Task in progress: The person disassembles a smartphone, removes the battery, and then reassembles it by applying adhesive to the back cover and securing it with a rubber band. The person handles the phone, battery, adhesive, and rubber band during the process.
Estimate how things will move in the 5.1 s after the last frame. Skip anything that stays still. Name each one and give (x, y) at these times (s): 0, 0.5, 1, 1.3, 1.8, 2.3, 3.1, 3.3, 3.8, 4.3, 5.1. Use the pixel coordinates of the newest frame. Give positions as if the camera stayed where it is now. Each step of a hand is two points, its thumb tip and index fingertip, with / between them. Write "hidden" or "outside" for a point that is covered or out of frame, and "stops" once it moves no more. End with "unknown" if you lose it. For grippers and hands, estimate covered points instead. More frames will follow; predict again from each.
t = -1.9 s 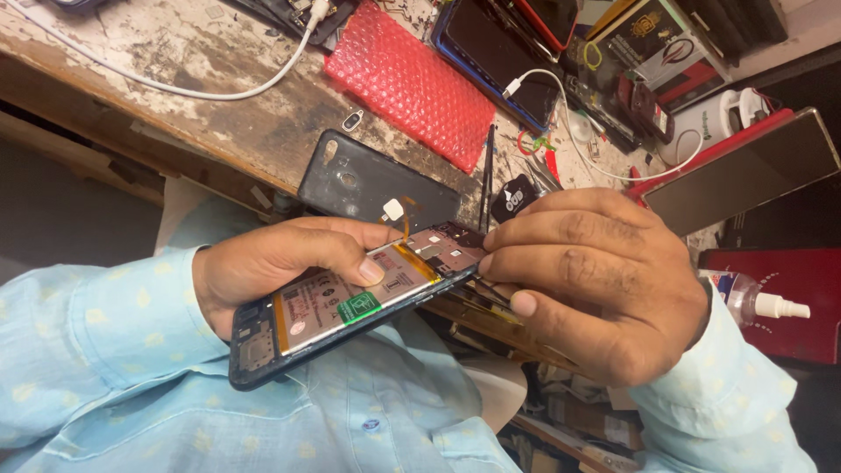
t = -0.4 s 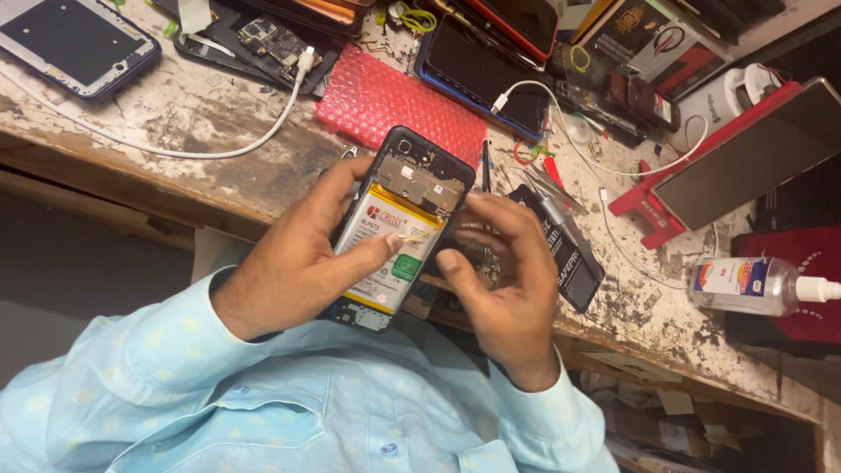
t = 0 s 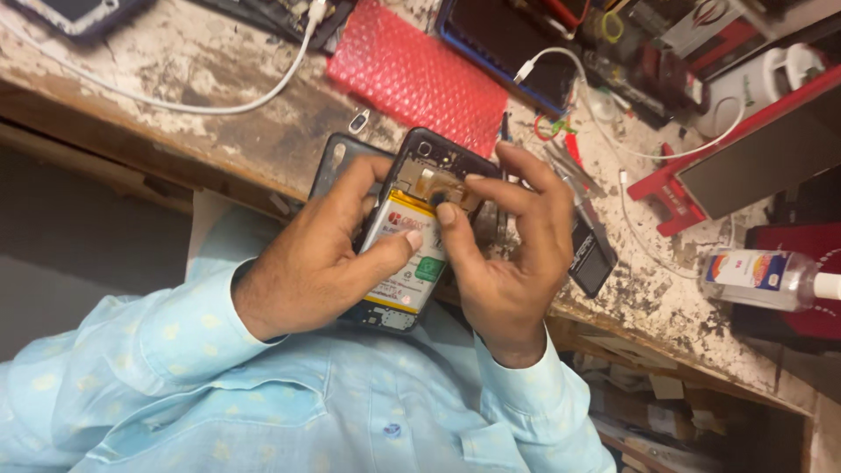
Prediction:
opened smartphone with exposed battery: (410, 234) (404, 240) (394, 242) (392, 235) (344, 189) (232, 123) (339, 150) (379, 120) (411, 139) (419, 153) (422, 136)
phone back cover, teal outside and black inside: (344, 171) (344, 171) (344, 171) (344, 171) (344, 171) (392, 197) (547, 182) (578, 189) (568, 201) (526, 189) (228, 154)
left hand: (408, 237)/(416, 189) (408, 208)/(411, 187) (407, 206)/(409, 189) (399, 201)/(410, 170) (342, 179)/(347, 122) (176, 80)/(206, 44) (343, 154)/(337, 88) (393, 122)/(393, 57) (425, 138)/(417, 69) (424, 130)/(409, 77) (253, 49)/(295, 67)
right hand: (445, 209)/(475, 186) (442, 214)/(477, 177) (435, 208)/(477, 172) (486, 214)/(496, 180) (509, 261)/(527, 247) (390, 253)/(401, 182) (564, 206)/(594, 169) (594, 216)/(626, 180) (582, 225)/(616, 191) (541, 221)/(567, 194) (392, 228)/(406, 179)

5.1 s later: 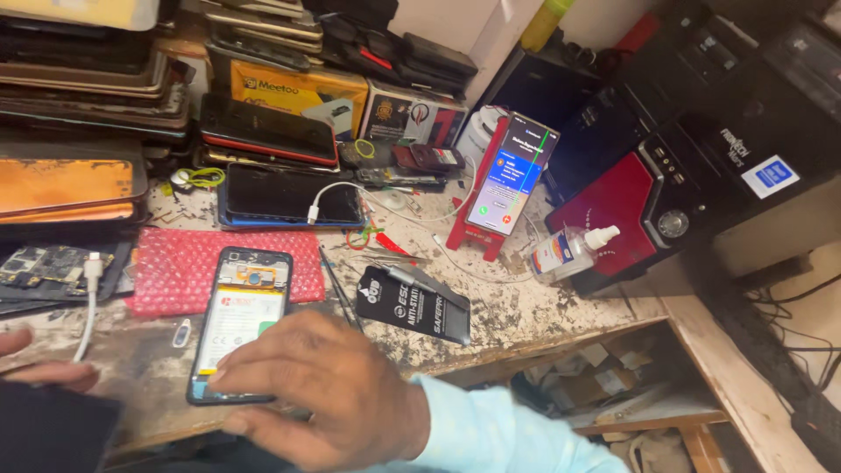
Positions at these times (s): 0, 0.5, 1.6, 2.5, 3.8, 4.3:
phone back cover, teal outside and black inside: (53, 431) (28, 436) (9, 415) (77, 430) (234, 417) (285, 391)
yellow adhesive tube with blue nozzle: hidden hidden outside (274, 240) (420, 304) (426, 290)
left hand: (40, 316)/(102, 302) (2, 320)/(117, 318) (10, 396)/(81, 304) (112, 433)/(143, 282) (222, 409)/(270, 324) (201, 372)/(302, 306)
right hand: (236, 422)/(221, 381) (72, 373)/(1, 341) outside (301, 223)/(286, 221) (441, 287)/(422, 292) (429, 286)/(412, 279)

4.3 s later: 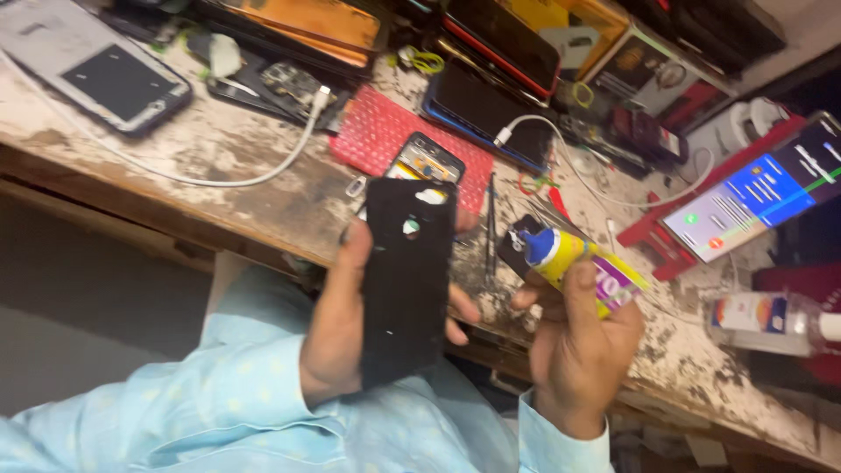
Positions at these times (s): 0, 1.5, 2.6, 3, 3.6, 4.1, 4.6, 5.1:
phone back cover, teal outside and black inside: (407, 280) (415, 294) (403, 266) (399, 251) (381, 214) (372, 196) (371, 196) (388, 192)
yellow adhesive tube with blue nozzle: (582, 267) (522, 247) (497, 264) (487, 272) (472, 290) (480, 303) (469, 316) (438, 343)
left hand: (351, 224)/(451, 216) (349, 252)/(456, 249) (340, 227)/(429, 229) (339, 196)/(438, 183) (310, 165)/(405, 145) (290, 157)/(391, 128) (274, 166)/(391, 145) (294, 162)/(393, 134)
right hand: (590, 264)/(571, 249) (525, 244)/(532, 241) (501, 262)/(505, 259) (486, 270)/(491, 264) (469, 288)/(475, 288) (481, 303)/(489, 300) (468, 314)/(477, 311) (438, 336)/(443, 333)

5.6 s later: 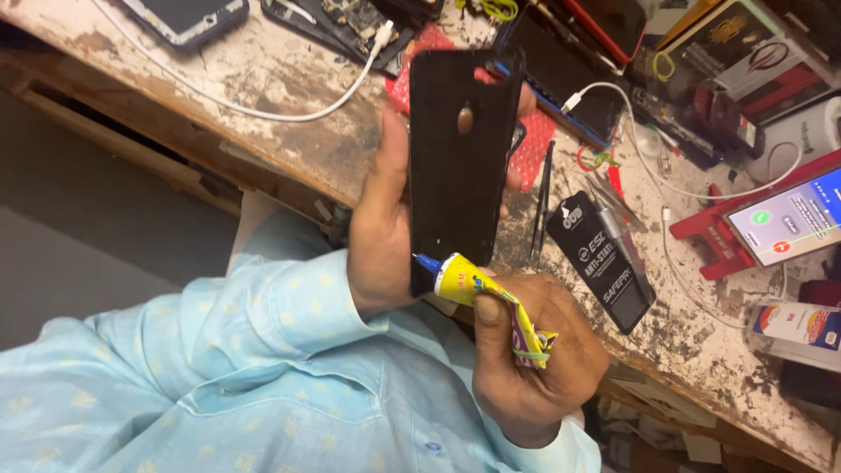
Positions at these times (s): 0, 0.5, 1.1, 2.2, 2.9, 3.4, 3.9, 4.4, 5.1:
phone back cover, teal outside and black inside: (459, 171) (468, 234) (465, 265) (459, 261) (461, 269) (458, 268) (423, 228) (421, 233) (425, 235)
yellow adhesive tube with blue nozzle: (484, 290) (504, 255) (569, 242) (581, 245) (572, 246) (558, 255) (600, 271) (575, 268) (577, 269)
left hand: (375, 111)/(502, 99) (414, 176)/(511, 178) (416, 196)/(511, 217) (398, 207)/(496, 223) (404, 214)/(496, 236) (403, 216)/(495, 232) (355, 135)/(488, 147) (351, 145)/(486, 150) (357, 149)/(489, 155)
right hand: (483, 284)/(495, 279) (502, 250)/(513, 245) (572, 240)/(576, 240) (584, 244)/(592, 246) (570, 245)/(586, 241) (556, 252)/(567, 248) (603, 266)/(601, 258) (574, 265)/(572, 258) (573, 266)/(573, 257)

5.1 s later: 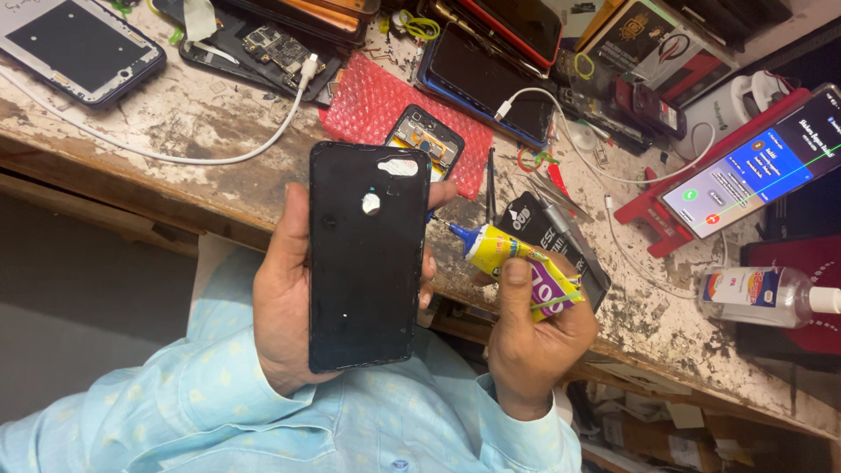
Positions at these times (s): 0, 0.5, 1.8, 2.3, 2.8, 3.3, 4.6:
phone back cover, teal outside and black inside: (367, 256) (368, 257) (180, 229) (206, 243) (209, 248) (217, 253) (267, 273)
yellow adhesive tube with blue nozzle: (523, 267) (521, 266) (527, 175) hidden hidden hidden (519, 189)
small oval camera lens cover: (349, 163) (349, 163) (349, 163) hidden hidden hidden (308, 199)
left hand: (285, 182)/(418, 171) (285, 182)/(418, 172) (47, 174)/(214, 141) (124, 173)/(245, 158) (132, 175)/(255, 166) (140, 182)/(261, 174) (221, 208)/(320, 208)
right hand: (518, 264)/(519, 255) (519, 266)/(521, 256) (508, 167)/(519, 152) (349, 161)/(341, 148) (352, 164)/(340, 150) (363, 159)/(348, 149) (321, 204)/(322, 173)

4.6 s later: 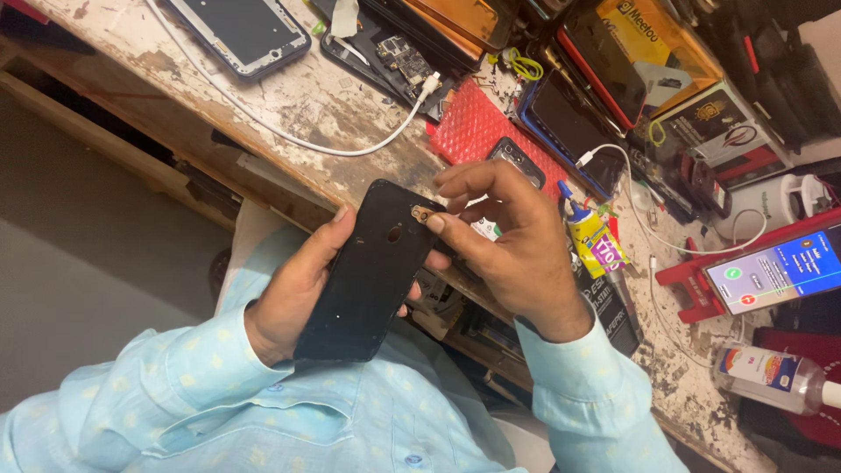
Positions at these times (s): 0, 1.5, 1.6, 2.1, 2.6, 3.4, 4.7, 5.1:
phone back cover, teal outside and black inside: (368, 273) (383, 279) (384, 281) (395, 281) (400, 283) (421, 283) (410, 289) (416, 292)
small oval camera lens cover: (423, 214) (431, 226) (432, 227) (444, 222) (449, 244) (476, 253) (469, 266) (468, 267)
left hand: (344, 205)/(424, 223) (417, 226)/(424, 236) (419, 229)/(422, 240) (421, 240)/(436, 231) (427, 242)/(439, 241) (442, 262)/(451, 252) (450, 280)/(451, 260) (451, 284)/(462, 262)
right hand: (436, 222)/(445, 194) (442, 231)/(440, 212) (443, 231)/(440, 214) (453, 237)/(462, 217) (461, 255)/(472, 242) (482, 253)/(494, 263) (487, 278)/(491, 269) (479, 271)/(506, 257)

